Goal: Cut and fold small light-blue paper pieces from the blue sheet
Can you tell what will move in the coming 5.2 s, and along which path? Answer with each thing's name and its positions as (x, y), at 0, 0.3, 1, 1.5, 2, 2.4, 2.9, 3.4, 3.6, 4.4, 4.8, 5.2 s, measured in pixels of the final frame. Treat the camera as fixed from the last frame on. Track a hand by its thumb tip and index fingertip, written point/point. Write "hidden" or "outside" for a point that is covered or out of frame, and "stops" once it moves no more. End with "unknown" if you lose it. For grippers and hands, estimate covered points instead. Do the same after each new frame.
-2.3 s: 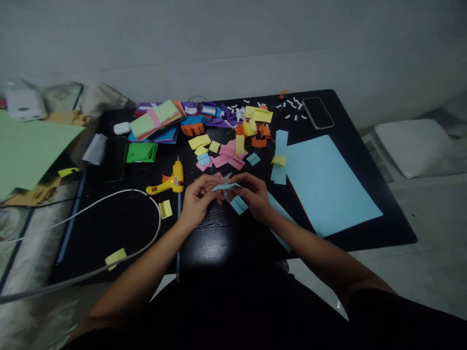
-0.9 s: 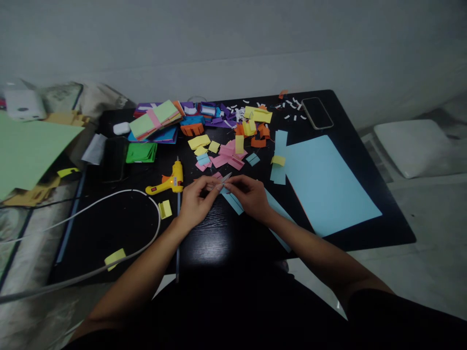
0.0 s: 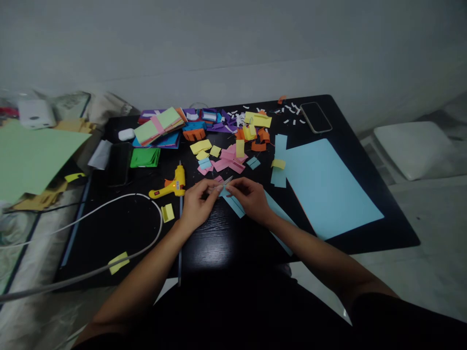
right hand: (225, 188)/(227, 188) (228, 186)/(226, 185) (225, 188)/(225, 187) (229, 183)/(229, 184) (224, 189)/(225, 188) (229, 184)/(227, 177) (226, 189)/(228, 186) (226, 189)/(228, 187) (224, 191)/(229, 184) (223, 191)/(226, 192) (227, 188)/(231, 186) (227, 190)/(225, 188)

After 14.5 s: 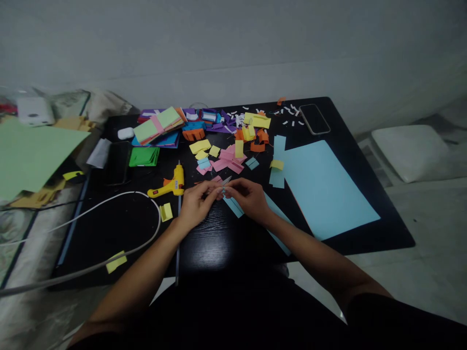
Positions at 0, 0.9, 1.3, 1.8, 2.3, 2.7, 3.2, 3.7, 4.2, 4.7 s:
small light-blue paper piece: (223, 188) (222, 185) (222, 185) (223, 184) (225, 185) (225, 186) (223, 186) (223, 186) (230, 180) (232, 178)
left hand: (221, 191)/(222, 190) (222, 189)/(221, 185) (224, 189)/(221, 179) (224, 190)/(220, 182) (224, 190)/(221, 192) (224, 190)/(221, 193) (223, 191)/(218, 196) (225, 192)/(223, 198) (175, 181)/(178, 172) (170, 188)/(174, 178)
right hand: (223, 189)/(225, 188) (224, 188)/(223, 186) (225, 188)/(225, 183) (224, 189)/(225, 181) (225, 188)/(227, 183) (225, 189)/(227, 182) (223, 192)/(227, 182) (224, 190)/(231, 182) (231, 180)/(236, 179) (234, 179)/(234, 177)

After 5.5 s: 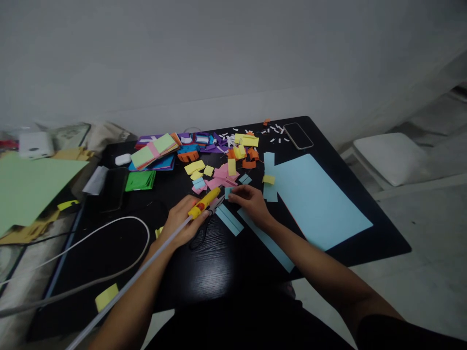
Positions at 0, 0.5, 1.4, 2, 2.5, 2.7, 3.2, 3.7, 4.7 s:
small light-blue paper piece: (228, 193) (227, 193) (228, 190) (228, 192) (225, 200) (220, 207) (218, 207) (218, 210) (224, 195)
yellow hot glue gun: (204, 204) (206, 205) (209, 208) (186, 191) (184, 190) (196, 202) (192, 200) stops
left hand: (206, 210)/(204, 210) (208, 212)/(203, 217) (210, 214)/(204, 220) (183, 202)/(180, 194) (191, 200)/(183, 196) (216, 211)/(205, 204) (216, 208)/(204, 205) (214, 206)/(205, 203) (202, 201)/(200, 202)
right hand: (227, 197)/(232, 192) (227, 198)/(231, 193) (231, 193)/(233, 189) (230, 193)/(232, 191) (221, 207)/(228, 196) (216, 216)/(220, 205) (217, 212)/(223, 201) (219, 209)/(219, 204) (225, 199)/(228, 195)

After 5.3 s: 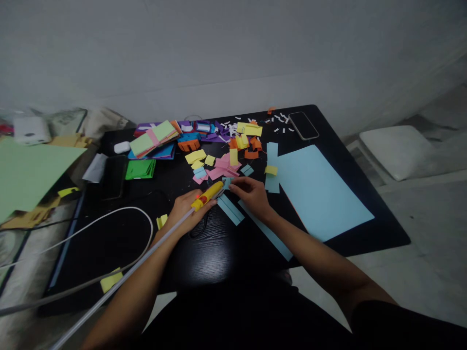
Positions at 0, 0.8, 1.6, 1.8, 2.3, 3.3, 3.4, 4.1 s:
small light-blue paper piece: (227, 183) (230, 180) (229, 184) (228, 188) (220, 199) stops
yellow hot glue gun: (207, 196) (207, 198) (172, 186) stops
left hand: (214, 201)/(203, 207) (214, 202)/(205, 206) (169, 196)/(166, 188) (166, 190)/(165, 183) (219, 202)/(217, 201) (218, 199)/(216, 202) (217, 198)/(216, 200) (217, 199)/(213, 204)
right hand: (228, 187)/(230, 184) (231, 183)/(234, 180) (228, 188)/(237, 180) (226, 192)/(233, 180) (217, 204)/(223, 191) (217, 203)/(223, 193) (218, 202)/(222, 193) (217, 201)/(222, 203)

